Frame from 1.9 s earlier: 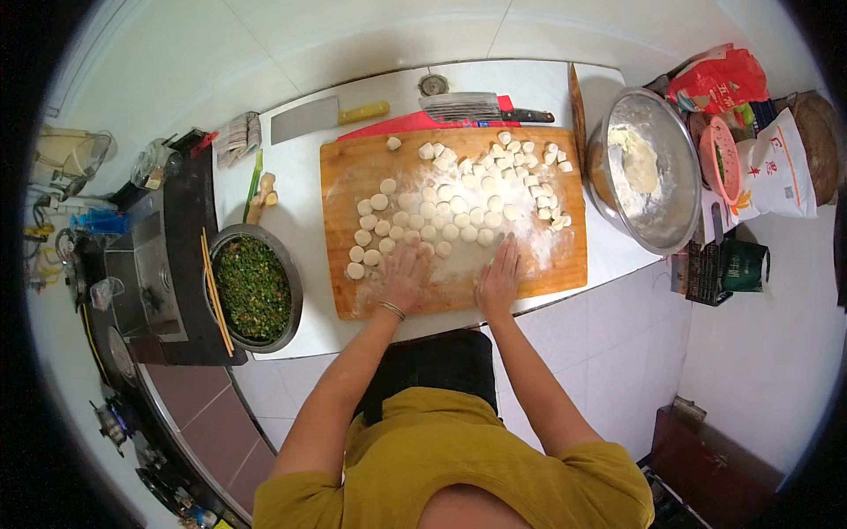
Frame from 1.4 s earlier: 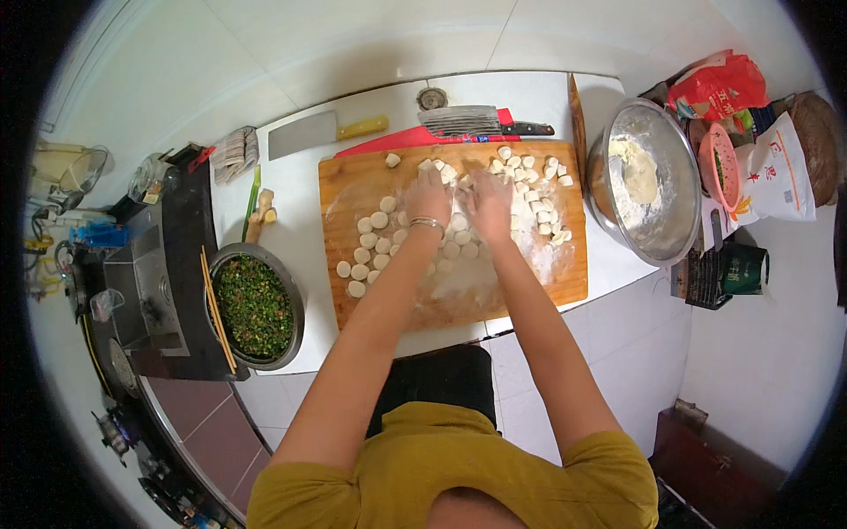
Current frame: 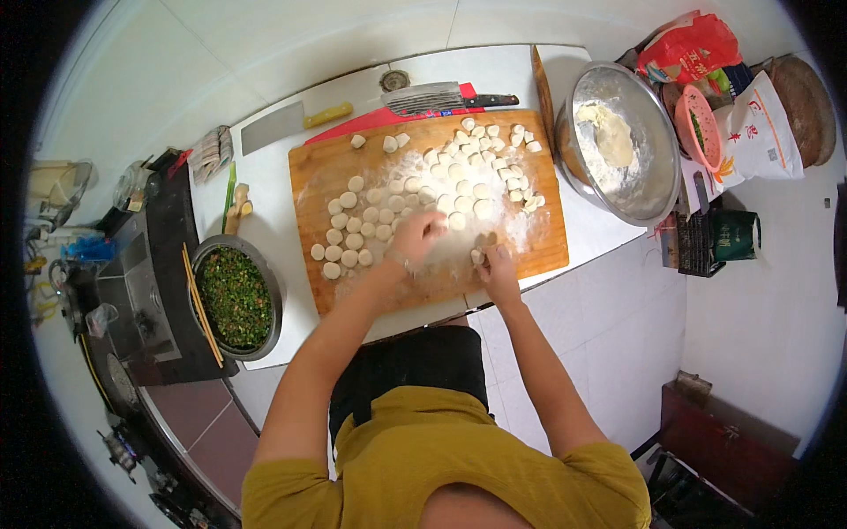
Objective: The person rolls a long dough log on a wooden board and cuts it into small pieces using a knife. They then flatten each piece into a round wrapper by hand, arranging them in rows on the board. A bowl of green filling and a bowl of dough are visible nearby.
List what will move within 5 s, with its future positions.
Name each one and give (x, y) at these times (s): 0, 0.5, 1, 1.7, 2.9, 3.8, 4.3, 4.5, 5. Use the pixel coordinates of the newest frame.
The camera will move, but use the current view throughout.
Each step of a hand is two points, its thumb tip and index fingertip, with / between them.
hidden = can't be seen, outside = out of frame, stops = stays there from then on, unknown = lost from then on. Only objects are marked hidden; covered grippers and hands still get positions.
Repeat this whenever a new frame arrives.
small dough piece: (389, 144) (389, 144) (389, 144) (389, 144) hidden (436, 270) hidden hidden hidden
small dough piece: hidden hidden hidden hidden (434, 171) (477, 250) (477, 249) (477, 249) hidden
left hand: (442, 231)/(442, 219) (433, 280)/(428, 269) (425, 282)/(422, 268) (446, 265)/(437, 228) (394, 155)/(389, 148) (437, 279)/(430, 266) (452, 271)/(441, 251) (468, 252)/(450, 220) (435, 278)/(424, 248)
right hand: (477, 267)/(482, 250) (472, 259)/(472, 237) (469, 255)/(471, 230) (455, 224)/(486, 199) (434, 183)/(435, 165) (480, 256)/(477, 237) (479, 244)/(481, 229) (495, 216)/(508, 199) (454, 223)/(486, 196)

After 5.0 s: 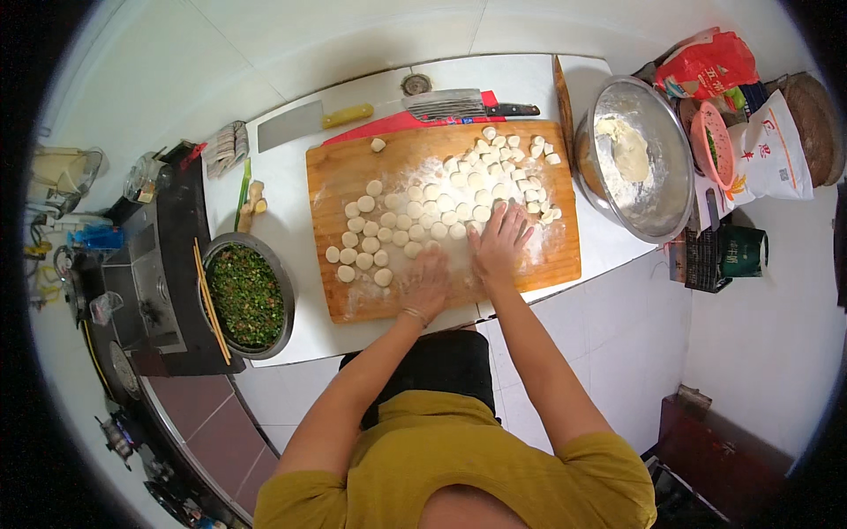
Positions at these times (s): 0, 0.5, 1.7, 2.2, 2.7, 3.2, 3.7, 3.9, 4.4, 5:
small dough piece: (377, 144) (377, 144) (455, 273) (460, 278) hidden hidden hidden hidden hidden hidden
left hand: (449, 285)/(440, 254) (394, 200)/(378, 168) (459, 282)/(444, 268) (460, 282)/(457, 273) (458, 281)/(455, 269) (477, 269)/(469, 237) (458, 233)/(457, 206) (463, 220)/(448, 189) (469, 219)/(445, 192) (455, 237)/(441, 212)
right hand: (471, 231)/(505, 206) (488, 233)/(515, 212) (493, 264)/(499, 252) (499, 263)/(503, 250) (500, 265)/(505, 250) (481, 236)/(508, 211) (496, 222)/(525, 202) (536, 157)/(561, 139) (556, 116)/(570, 109) (552, 113)/(558, 110)

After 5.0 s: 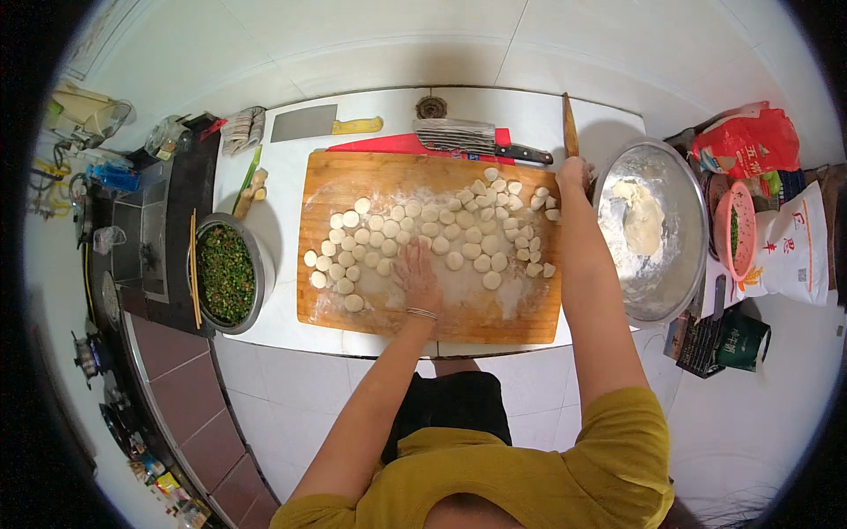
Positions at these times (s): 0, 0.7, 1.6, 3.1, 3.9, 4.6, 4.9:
wooden rolling pin: (573, 164) (537, 164) (498, 296) (455, 324) (398, 289) (396, 304) (399, 281)
left hand: (436, 270)/(427, 242) (482, 256)/(452, 227) (454, 254)/(422, 226) (390, 327)/(401, 302) (368, 284)/(358, 246) (359, 295)/(346, 261) (368, 292)/(363, 269)
right hand: (573, 163)/(580, 161) (533, 212)/(549, 193) (506, 333)/(517, 315) (469, 356)/(476, 340) (420, 290)/(428, 262) (425, 326)/(422, 297) (418, 325)/(420, 313)

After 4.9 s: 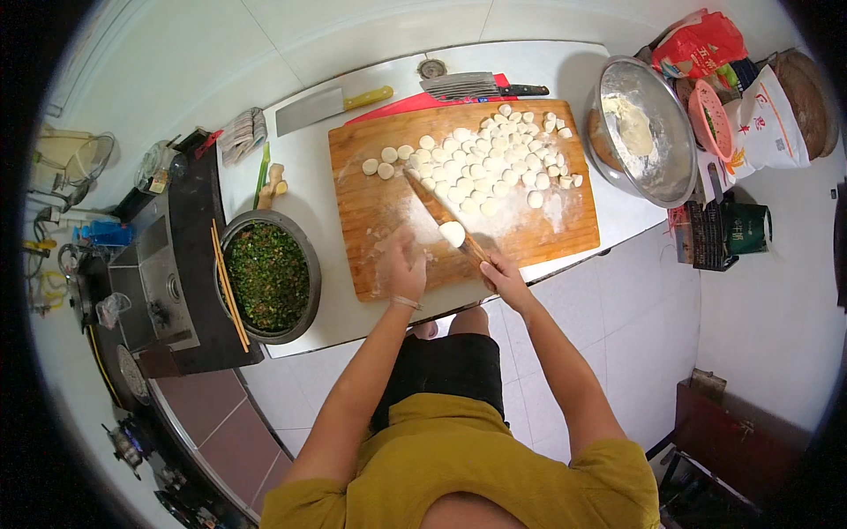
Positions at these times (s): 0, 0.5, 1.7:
wooden rolling pin: (451, 226) (478, 229) (445, 241)
round dough wrapper: (453, 234) (453, 232) (440, 249)
left hand: (423, 248)/(409, 228) (447, 234)/(444, 230) (407, 255)/(386, 223)
right hand: (480, 264)/(476, 255) (500, 266)/(511, 250) (460, 242)/(460, 210)

